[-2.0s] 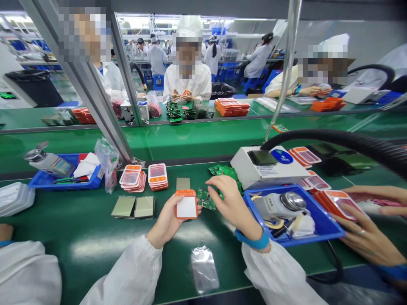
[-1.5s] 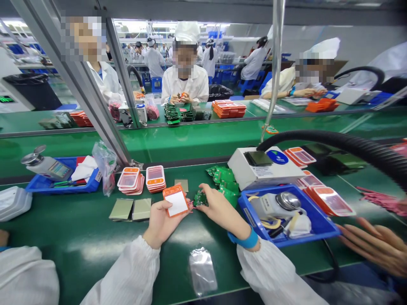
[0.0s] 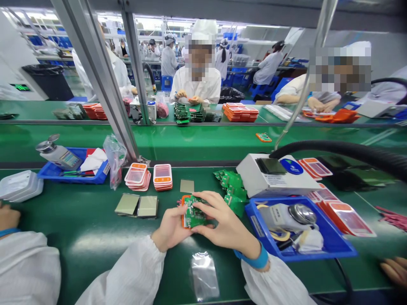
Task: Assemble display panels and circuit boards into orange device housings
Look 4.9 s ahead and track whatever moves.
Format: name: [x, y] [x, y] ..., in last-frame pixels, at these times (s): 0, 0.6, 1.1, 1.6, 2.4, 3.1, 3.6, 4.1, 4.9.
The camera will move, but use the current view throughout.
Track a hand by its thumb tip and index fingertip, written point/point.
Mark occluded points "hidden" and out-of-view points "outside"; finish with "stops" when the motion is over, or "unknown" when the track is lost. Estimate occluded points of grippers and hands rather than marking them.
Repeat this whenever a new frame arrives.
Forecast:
left hand: [191, 205]/[200, 203] [188, 201]/[196, 201] [187, 201]/[197, 199] [188, 205]/[196, 199] [187, 194]/[199, 196] [200, 216]/[201, 199] [203, 221]/[208, 201] [201, 222]/[198, 186] [203, 225]/[202, 192]
right hand: [194, 225]/[192, 206] [191, 225]/[190, 206] [191, 225]/[189, 207] [190, 223]/[187, 205] [195, 213]/[190, 206] [201, 215]/[194, 207] [210, 204]/[204, 196] [199, 211]/[198, 193] [198, 211]/[202, 205]

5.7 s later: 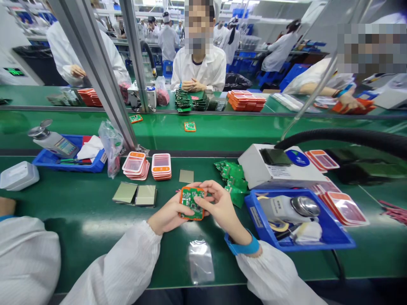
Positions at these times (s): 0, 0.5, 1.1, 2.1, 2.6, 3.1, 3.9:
orange device housing: [192, 203] [189, 198] [207, 198] [198, 203] [195, 200] [191, 196] [192, 190]
left hand: [195, 217]/[201, 182] [184, 216]/[193, 177] [174, 204]/[190, 174] [191, 223]/[198, 186] [191, 223]/[195, 187] [189, 219]/[193, 184] [182, 186]/[197, 185]
right hand: [195, 198]/[199, 190] [185, 216]/[187, 202] [208, 222]/[205, 196] [221, 203]/[186, 188] [213, 196]/[189, 190] [204, 191]/[188, 188] [193, 201]/[188, 192]

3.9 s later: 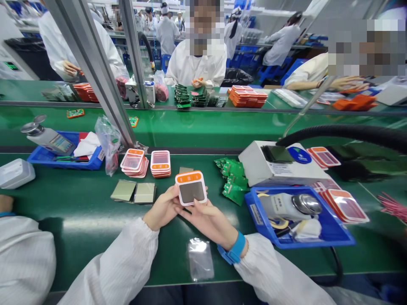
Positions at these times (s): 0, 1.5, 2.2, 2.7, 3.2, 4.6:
orange device housing: [191, 188] [185, 186] [204, 158] [177, 127] [170, 119] [114, 109]
green circuit board: hidden hidden hidden hidden [170, 118] [115, 109]
left hand: [182, 184]/[197, 183] [178, 179]/[186, 182] [171, 186]/[189, 175] [164, 186]/[180, 172] [91, 185]/[66, 218] [178, 207]/[180, 217]
right hand: [193, 200]/[187, 190] [202, 182]/[182, 187] [226, 162]/[218, 162] [188, 113]/[190, 115] [172, 122]/[178, 121] [185, 180]/[181, 176]

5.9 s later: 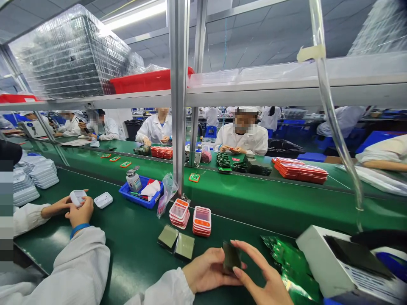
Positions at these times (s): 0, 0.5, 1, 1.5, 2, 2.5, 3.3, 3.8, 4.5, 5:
square LCD display panel: [231, 257] [237, 265] [239, 272] stops
left hand: [224, 251]/[236, 255] [229, 261]/[238, 261] [235, 266]/[243, 268] [235, 265]/[242, 268] [235, 264]/[240, 267] [234, 261]/[237, 265] stops
right hand: [236, 264]/[233, 244] [246, 256]/[239, 247] [245, 257]/[239, 248] stops

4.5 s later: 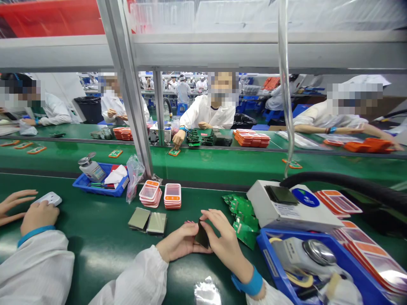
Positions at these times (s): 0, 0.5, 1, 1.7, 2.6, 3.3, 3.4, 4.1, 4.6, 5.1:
square LCD display panel: [203, 236] [203, 236] [202, 237] [204, 239] [196, 236] [194, 238] [194, 238] [192, 222] [195, 224] [197, 226]
clear protective film: hidden hidden hidden hidden [214, 232] [217, 227] [218, 227] [223, 283] outside outside
left hand: [199, 227]/[200, 229] [199, 228]/[201, 230] [199, 228]/[203, 230] [201, 232]/[207, 233] [182, 234]/[204, 225] [180, 237]/[204, 226] [180, 236]/[205, 227] [182, 219]/[201, 215] [186, 223]/[204, 217] [189, 225]/[206, 219]
right hand: [206, 221]/[200, 214] [206, 221]/[199, 214] [205, 222]/[199, 213] [206, 223]/[197, 214] [220, 223]/[221, 215] [227, 219]/[227, 208] [230, 218]/[229, 207] [231, 265]/[243, 256] [223, 290]/[230, 279] [224, 293]/[229, 282]

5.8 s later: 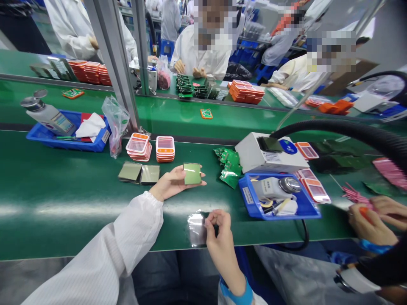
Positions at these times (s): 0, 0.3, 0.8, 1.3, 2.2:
square LCD display panel: [192, 174] [192, 173] [193, 172] [195, 178] [227, 187]
left hand: [185, 172]/[199, 167] [185, 172]/[199, 167] [186, 172]/[200, 167] [186, 172]/[204, 174] [210, 187]/[226, 204]
right hand: [210, 219]/[211, 215] [207, 223]/[204, 221] [184, 241]/[188, 218] [225, 196]/[224, 179] [245, 185]/[215, 173]

